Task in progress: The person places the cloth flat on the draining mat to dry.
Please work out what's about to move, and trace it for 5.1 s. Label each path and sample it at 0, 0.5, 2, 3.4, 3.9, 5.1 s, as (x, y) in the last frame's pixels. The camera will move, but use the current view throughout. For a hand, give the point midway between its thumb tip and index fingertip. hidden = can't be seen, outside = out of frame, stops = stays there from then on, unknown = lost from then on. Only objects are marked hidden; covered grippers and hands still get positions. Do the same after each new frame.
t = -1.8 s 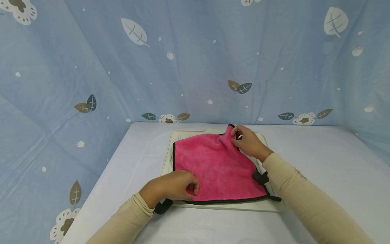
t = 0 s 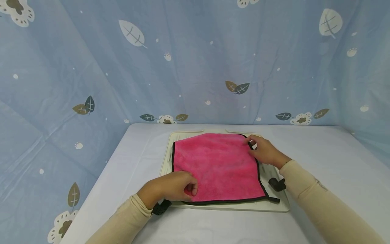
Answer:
left hand: (190, 201) (191, 201) (188, 170) (183, 143) (186, 144) (186, 141)

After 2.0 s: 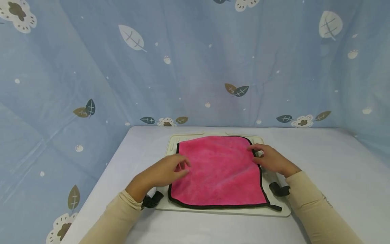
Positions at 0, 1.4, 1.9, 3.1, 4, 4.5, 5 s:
left hand: (187, 173) (183, 145) (185, 146) (186, 143) (196, 160) (207, 198) (198, 210)
right hand: (249, 155) (248, 152) (248, 150) (244, 144) (247, 157) (243, 176) (240, 197)

